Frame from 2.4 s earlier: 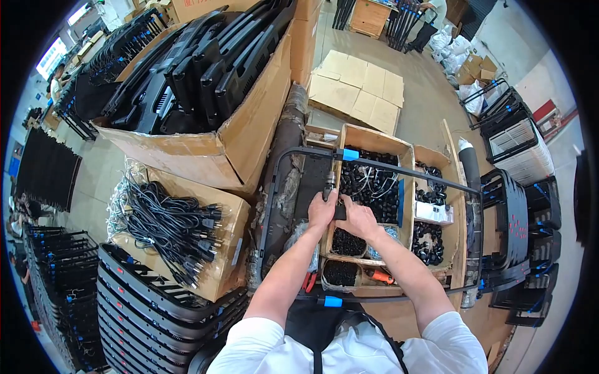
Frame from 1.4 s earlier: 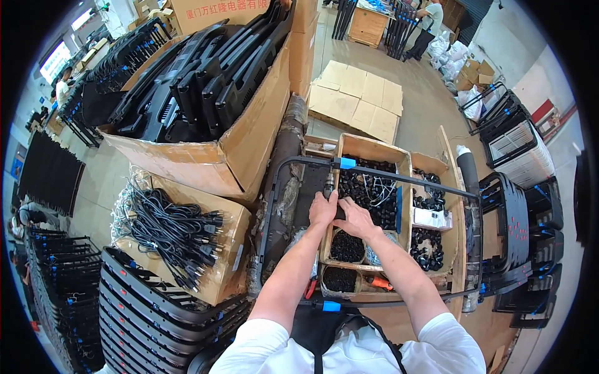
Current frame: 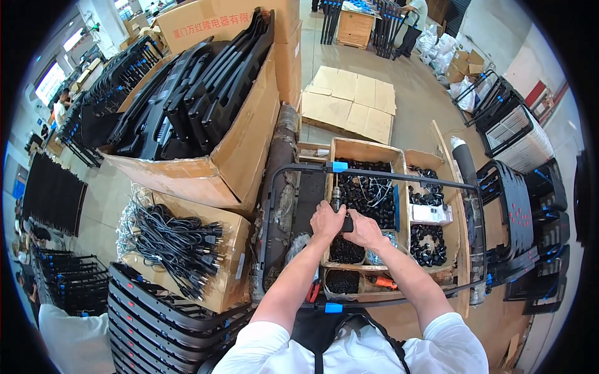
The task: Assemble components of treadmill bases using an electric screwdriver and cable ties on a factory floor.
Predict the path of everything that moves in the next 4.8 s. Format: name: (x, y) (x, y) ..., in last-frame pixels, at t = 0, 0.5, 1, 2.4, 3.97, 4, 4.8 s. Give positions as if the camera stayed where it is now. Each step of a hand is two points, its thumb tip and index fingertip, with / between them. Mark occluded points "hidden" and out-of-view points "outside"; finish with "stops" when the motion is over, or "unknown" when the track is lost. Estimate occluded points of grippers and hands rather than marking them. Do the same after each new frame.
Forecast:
black pistol-grip power screwdriver: (340, 210) (340, 207) (340, 204) (343, 216) (342, 330) (341, 331) (318, 335)
left hand: (344, 206)/(327, 208) (344, 204)/(326, 204) (345, 200)/(325, 202) (345, 205)/(331, 203) (346, 329)/(335, 325) (345, 330)/(334, 326) (320, 326)/(318, 328)
right hand: (345, 234)/(350, 212) (347, 232)/(351, 210) (346, 227)/(352, 204) (346, 231)/(345, 212) (350, 350)/(349, 329) (349, 351)/(348, 330) (325, 354)/(328, 335)

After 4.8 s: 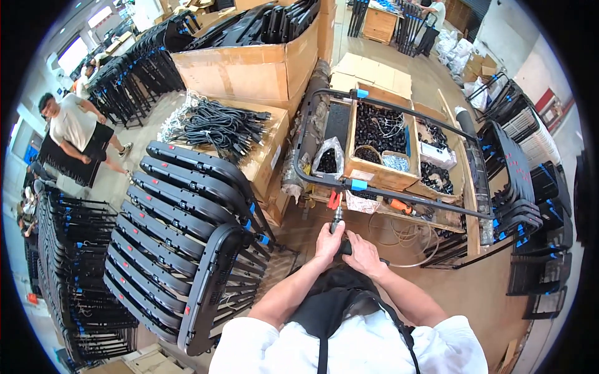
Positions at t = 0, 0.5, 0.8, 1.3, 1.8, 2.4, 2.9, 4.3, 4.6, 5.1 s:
black pistol-grip power screwdriver: (339, 234) (340, 225) (342, 227) (343, 221) (342, 216) (340, 223) (341, 235) (353, 230) (353, 227) (356, 223)
left hand: (342, 223)/(338, 231) (343, 216)/(339, 223) (344, 216)/(337, 222) (347, 212)/(336, 215) (348, 208)/(335, 212) (346, 214)/(337, 220) (344, 226)/(338, 233) (353, 222)/(348, 230) (354, 220)/(349, 228) (360, 217)/(348, 222)
right hand: (345, 257)/(350, 232) (345, 250)/(350, 226) (347, 249)/(351, 224) (347, 246)/(352, 219) (347, 242)/(348, 222) (345, 248)/(348, 230) (347, 258)/(348, 239) (354, 254)/(359, 232) (355, 253)/(361, 230) (358, 249)/(364, 222)

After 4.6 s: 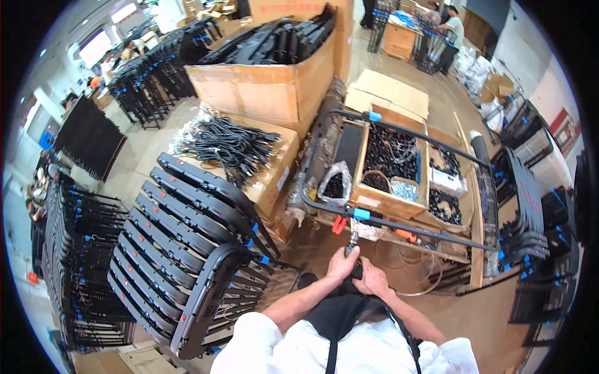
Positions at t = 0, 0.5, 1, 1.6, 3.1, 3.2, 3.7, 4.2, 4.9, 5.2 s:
black pistol-grip power screwdriver: (354, 256) (358, 252) (358, 249) (356, 253) (448, 250) (447, 247) (464, 241) stops
black round threaded foot knob: hidden hidden hidden hidden hidden (436, 211) (431, 205) (455, 185) (481, 161) (484, 165)
black round threaded foot knob: hidden hidden hidden hidden hidden hidden hidden (430, 207) (474, 230) (481, 235)
left hand: (356, 248)/(351, 255) (362, 245)/(351, 249) (363, 243)/(352, 245) (363, 247)/(352, 250) (440, 219)/(437, 218) (438, 213)/(435, 210) (433, 208)/(430, 205) (465, 179)/(461, 180) (483, 162)/(482, 160) (484, 164)/(487, 164)
right hand: (354, 281)/(362, 258) (358, 277)/(367, 250) (358, 275)/(362, 253) (356, 279)/(361, 259) (442, 262)/(452, 254) (443, 258)/(452, 251) (452, 268)/(450, 271) (430, 213)/(428, 214) (474, 231)/(472, 230) (481, 239)/(481, 233)

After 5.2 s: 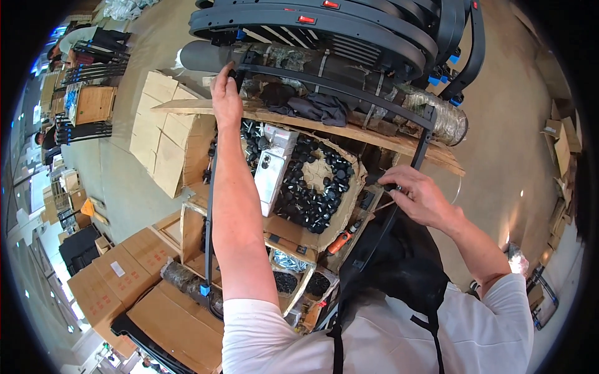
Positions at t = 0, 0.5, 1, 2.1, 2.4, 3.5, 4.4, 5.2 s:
black round threaded foot knob: (389, 186) (428, 158) (441, 142) (435, 137) (433, 139) (434, 134) stops
left hand: (231, 77)/(232, 63) (231, 76)/(231, 66) (228, 76)/(234, 65) (237, 70)/(236, 60) (240, 69)/(238, 62) (248, 69)/(224, 62) (180, 118)/(166, 129) (249, 59)/(232, 52)
right hand: (396, 194)/(385, 183) (431, 167)/(427, 151) (446, 151)/(441, 137) (431, 142)/(444, 134) (431, 141)/(444, 121) (435, 144)/(447, 130) (427, 140)/(444, 134) (430, 139)/(447, 136)

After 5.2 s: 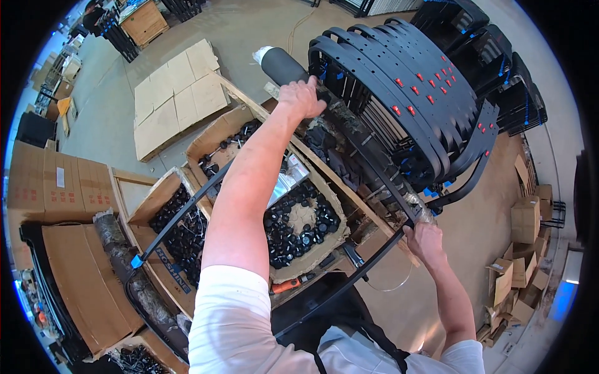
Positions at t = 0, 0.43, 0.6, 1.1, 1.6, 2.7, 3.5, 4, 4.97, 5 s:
left hand: (320, 97)/(311, 83) (314, 102)/(305, 89) (319, 98)/(309, 90) (312, 98)/(306, 93) (277, 182)/(275, 182) (262, 190)/(256, 182) (243, 284)/(245, 280) (254, 329)/(247, 316) (282, 335)/(271, 326) (286, 334)/(274, 324)
right hand: (407, 229)/(419, 232) (406, 228)/(418, 229) (410, 228)/(421, 229) (407, 225)/(420, 229) (412, 225)/(423, 228) (409, 224)/(419, 221) (254, 257)/(247, 248) (204, 188)/(194, 180) (182, 190)/(193, 177) (178, 187)/(189, 172)

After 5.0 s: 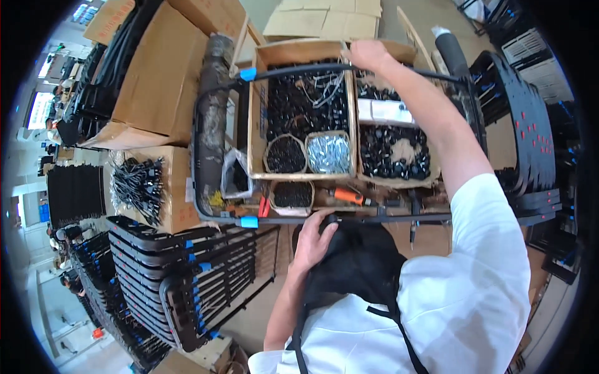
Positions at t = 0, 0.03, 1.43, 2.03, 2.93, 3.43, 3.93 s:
left hand: (333, 226)/(328, 211) (337, 228)/(333, 212) (367, 220)/(369, 213) (369, 217)/(375, 206) (371, 216)/(378, 205) (374, 220)/(375, 203) (372, 223)/(370, 207)
right hand: (344, 58)/(356, 59) (343, 53)/(356, 54) (349, 60)/(360, 57) (351, 54)/(362, 47) (354, 56)/(366, 53) (356, 54)/(365, 50) (345, 56)/(358, 50)

